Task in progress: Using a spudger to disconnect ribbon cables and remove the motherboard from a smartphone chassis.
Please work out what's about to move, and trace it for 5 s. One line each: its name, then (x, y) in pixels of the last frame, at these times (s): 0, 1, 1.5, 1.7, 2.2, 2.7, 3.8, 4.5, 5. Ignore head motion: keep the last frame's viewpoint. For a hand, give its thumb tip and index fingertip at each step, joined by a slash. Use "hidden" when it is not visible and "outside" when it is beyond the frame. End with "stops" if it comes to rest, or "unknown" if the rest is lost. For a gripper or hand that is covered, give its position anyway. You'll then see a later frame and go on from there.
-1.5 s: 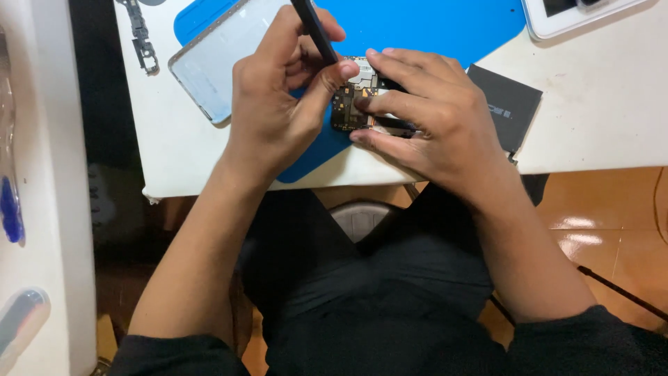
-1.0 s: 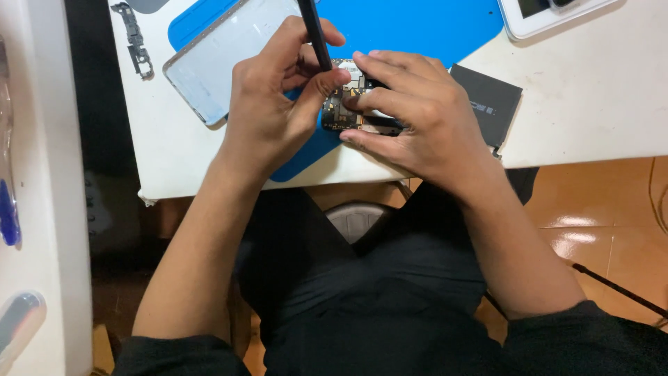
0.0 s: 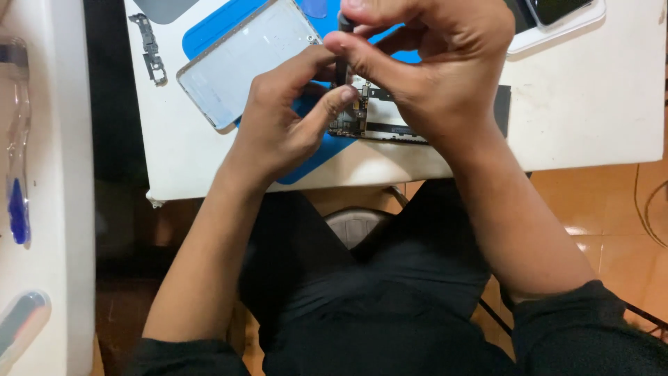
black precision screwdriver: (342, 61) (340, 63) (340, 59) (342, 48) (351, 53) (349, 65) (342, 66) (347, 59) (330, 44)
left hand: (346, 90)/(352, 67) (347, 85)/(332, 83) (342, 82)/(335, 81) (352, 82)/(348, 68) (353, 86)/(353, 58) (339, 86)/(337, 85) (338, 78)/(341, 79) (344, 79)/(344, 68) (349, 78)/(345, 63)
right hand: (329, 40)/(353, 17) (323, 51)/(326, 23) (308, 73)/(337, 22) (330, 41)/outside (340, 62)/(350, 35) (320, 79)/(331, 48) (325, 70)/(345, 55) (336, 66)/(337, 33) (365, 46)/(344, 18)

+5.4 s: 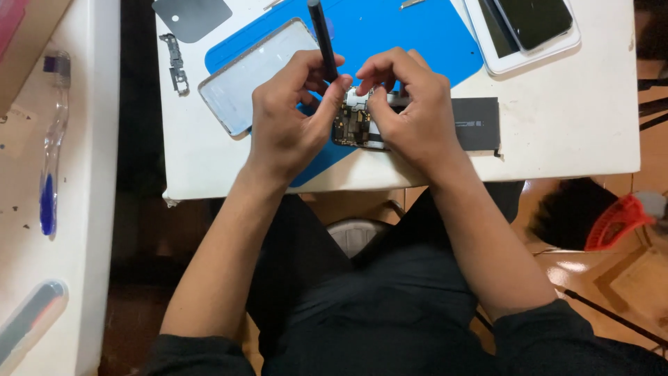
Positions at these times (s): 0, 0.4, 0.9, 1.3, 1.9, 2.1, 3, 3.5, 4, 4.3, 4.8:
black precision screwdriver: (327, 52) (323, 52) (324, 51) (326, 55) (329, 62) (332, 60) (341, 84) (325, 83) (313, 77) (307, 74) (286, 60)
left hand: (348, 82)/(342, 63) (347, 82)/(342, 64) (345, 86)/(344, 70) (346, 87)/(345, 72) (348, 91)/(349, 76) (349, 92)/(350, 76) (359, 105)/(330, 46) (344, 96)/(319, 56) (343, 87)/(291, 50) (338, 81)/(276, 40) (313, 61)/(254, 27)
right hand: (376, 92)/(359, 81) (370, 94)/(353, 84) (371, 96)/(351, 85) (371, 98)/(352, 87) (373, 98)/(352, 86) (371, 99)/(352, 86) (368, 102)/(352, 90) (364, 117)/(344, 96) (359, 118)/(339, 94) (342, 118)/(340, 93) (362, 70)/(370, 63)

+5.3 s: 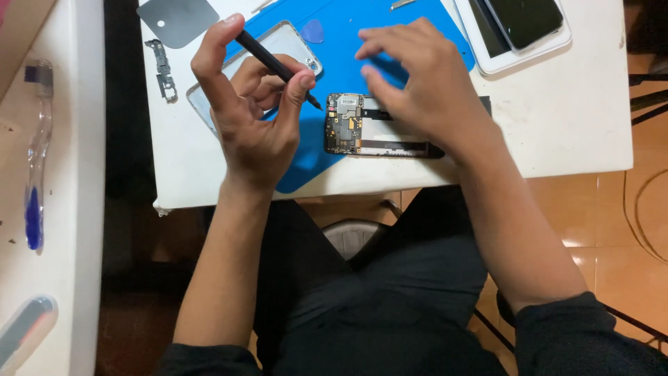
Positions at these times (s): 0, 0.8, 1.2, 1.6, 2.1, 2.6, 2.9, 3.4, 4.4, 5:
black precision screwdriver: (278, 69) (297, 196) (296, 198) (306, 202) (313, 204) (307, 207) stops
left hand: (308, 73)/(238, 26) (312, 169)/(289, 205) (308, 169)/(288, 207) (323, 185)/(307, 214) (331, 180)/(321, 181) (331, 176)/(331, 169) (331, 174)/(331, 169) (330, 173)/(321, 186) (333, 174)/(320, 192) (335, 174)/(317, 194)
right hand: (367, 77)/(360, 56) (345, 152)/(339, 106) (344, 151)/(338, 105) (344, 150)/(340, 104) (345, 151)/(342, 105) (352, 152)/(339, 104) (353, 154)/(339, 106) stops

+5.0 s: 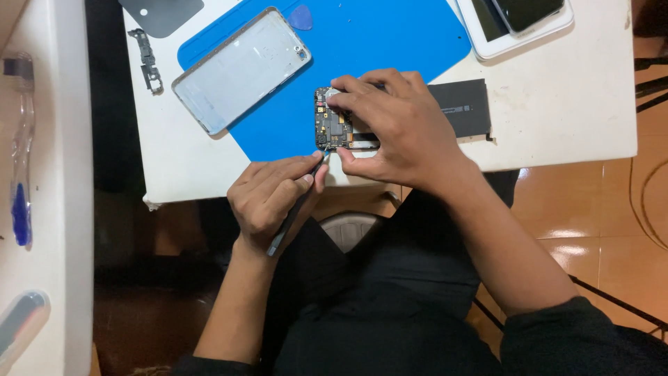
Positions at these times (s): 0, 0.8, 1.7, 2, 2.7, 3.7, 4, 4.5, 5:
right hand: (341, 148)/(329, 98) (342, 149)/(329, 99) (341, 153)/(328, 100) (335, 153)/(327, 93) (335, 153)/(326, 93) (331, 151)/(326, 66) (329, 147)/(329, 60) (331, 153)/(328, 69) (329, 154)/(318, 73)

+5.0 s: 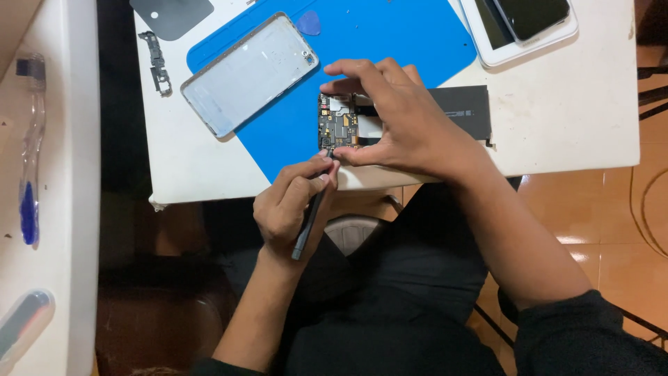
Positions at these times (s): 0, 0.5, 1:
right hand: (335, 157)/(326, 77) (336, 156)/(315, 100) (338, 154)/(330, 110)

